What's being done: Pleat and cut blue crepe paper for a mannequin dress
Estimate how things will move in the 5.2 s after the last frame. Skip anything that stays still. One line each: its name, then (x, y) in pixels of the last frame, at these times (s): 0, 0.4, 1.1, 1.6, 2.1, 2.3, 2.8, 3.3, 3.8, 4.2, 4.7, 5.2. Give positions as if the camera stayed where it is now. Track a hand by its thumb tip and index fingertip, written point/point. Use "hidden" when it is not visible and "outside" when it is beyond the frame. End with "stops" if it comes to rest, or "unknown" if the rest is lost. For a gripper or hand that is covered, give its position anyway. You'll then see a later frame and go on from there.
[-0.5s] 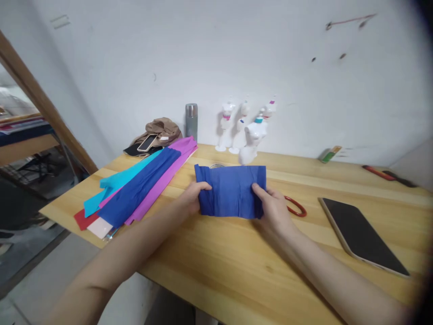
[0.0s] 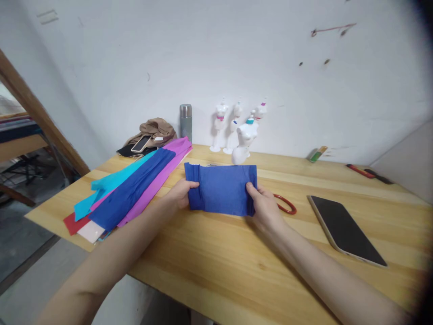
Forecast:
small blue crepe paper sheet: (222, 190) (224, 191) (222, 193) (207, 201) (203, 220) (205, 224) (207, 224) (203, 221) (201, 219) stops
white tape roll: (211, 170) (211, 170) (211, 170) (211, 170) (211, 170) (211, 170) (211, 170) (211, 170) (214, 171) (209, 168) (188, 170) (183, 169)
white mini mannequin with teal collar: (242, 151) (242, 151) (242, 151) (242, 151) (242, 151) (242, 150) (252, 152) stops
left hand: (201, 185)/(204, 181) (206, 176)/(212, 178) (212, 183)/(214, 180) (198, 184)/(198, 175) (207, 200)/(211, 198) (212, 201)/(218, 200) (219, 202)/(226, 191) (209, 192)/(214, 186) (204, 174)/(209, 173) (202, 174)/(204, 177) (180, 172)/(182, 177) (211, 168)/(212, 171)
right hand: (243, 181)/(240, 183) (244, 181)/(240, 183) (234, 191)/(235, 186) (222, 202)/(222, 193) (235, 199)/(224, 195) (230, 200)/(223, 200) (237, 201)/(237, 202) (238, 196)/(233, 192) (224, 209)/(217, 207) (223, 208)/(217, 208) stops

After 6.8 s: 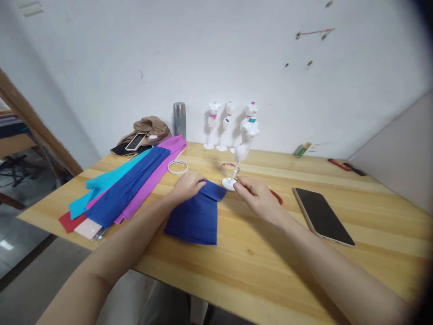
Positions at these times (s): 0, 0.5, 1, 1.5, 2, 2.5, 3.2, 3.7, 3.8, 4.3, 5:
small blue crepe paper sheet: (196, 215) (195, 214) (210, 222) (210, 220) (211, 221) (212, 219) (213, 214) (212, 208) (211, 208) (212, 205) (218, 200)
left hand: (205, 182)/(207, 183) (205, 182)/(207, 184) (207, 183)/(209, 185) (208, 182)/(209, 185) (208, 182)/(208, 186) (208, 181)/(210, 184) (206, 206)/(210, 198) (199, 172)/(199, 175) (197, 169)/(199, 169) (221, 227)/(215, 226) (220, 195)/(216, 194)
right hand: (233, 184)/(245, 196) (269, 216)/(273, 223) (275, 214)/(274, 220) (286, 206)/(297, 221) unknown

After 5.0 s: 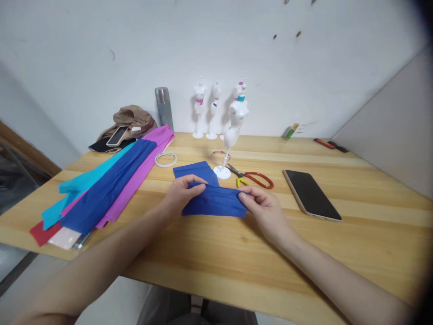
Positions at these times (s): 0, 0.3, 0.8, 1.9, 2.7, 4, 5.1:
right hand: (236, 194)/(233, 194) (242, 195)/(239, 191) (237, 181)/(236, 182) (241, 185)/(243, 185) (242, 185)/(247, 177) (243, 184)/(247, 182) (240, 185)/(247, 188)

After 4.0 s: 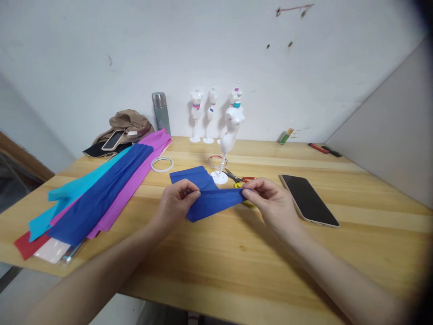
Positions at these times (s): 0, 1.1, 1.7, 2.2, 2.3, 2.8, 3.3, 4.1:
small blue crepe paper sheet: (206, 194) (205, 195) (203, 195) (204, 188) (204, 187) (209, 183) stops
left hand: (199, 192)/(197, 196) (200, 196)/(197, 196) (195, 192)/(193, 193) stops
right hand: (240, 191)/(245, 189) (238, 192)/(244, 195) (237, 192)/(244, 195) (240, 190)/(246, 192) (242, 190)/(246, 192) (249, 192)/(255, 192) stops

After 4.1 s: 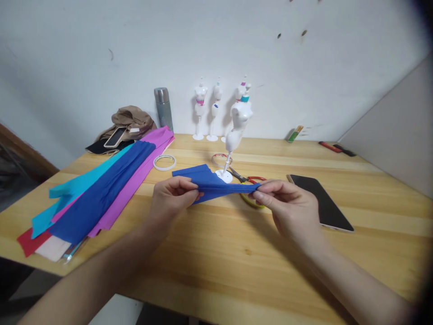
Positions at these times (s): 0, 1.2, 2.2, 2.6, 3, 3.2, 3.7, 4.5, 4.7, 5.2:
left hand: (201, 193)/(196, 190) (196, 187)/(200, 182) (194, 187)/(200, 190) (200, 189)/(197, 187) (200, 191)/(198, 188) (200, 190)/(198, 189) (200, 191)/(200, 188) (195, 188)/(200, 186) (196, 188)/(199, 187) (199, 190)/(196, 190)
right hand: (253, 194)/(259, 193) (251, 193)/(253, 186) (251, 191)/(251, 190) (248, 192)/(251, 191) (251, 193)/(254, 190) (251, 193)/(255, 190) (251, 192)/(255, 188) (250, 192)/(246, 189) (250, 191)/(249, 190) (250, 192)/(256, 197)

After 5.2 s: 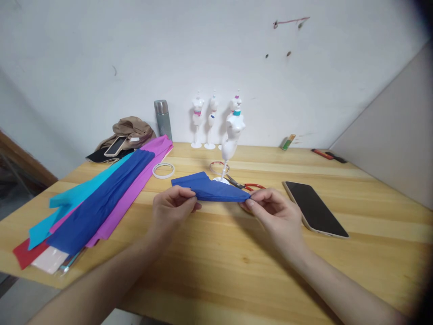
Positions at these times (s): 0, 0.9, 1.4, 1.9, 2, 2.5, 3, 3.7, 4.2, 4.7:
small blue crepe paper sheet: (208, 189) (207, 198) stops
left hand: (197, 197)/(194, 198) (194, 208)/(195, 201) (203, 215)/(206, 206) (206, 211)/(201, 214) (207, 213)/(203, 215) (205, 212)/(203, 215) (206, 214)/(208, 223) (206, 212)/(208, 219) stops
right hand: (246, 200)/(251, 204) (244, 206)/(236, 195) (241, 204)/(232, 200) (237, 206)/(235, 199) (237, 206)/(236, 199) (239, 206)/(235, 201) (228, 226)/(221, 204) (231, 216)/(231, 214) (232, 215)/(228, 205) (232, 215)/(234, 213)

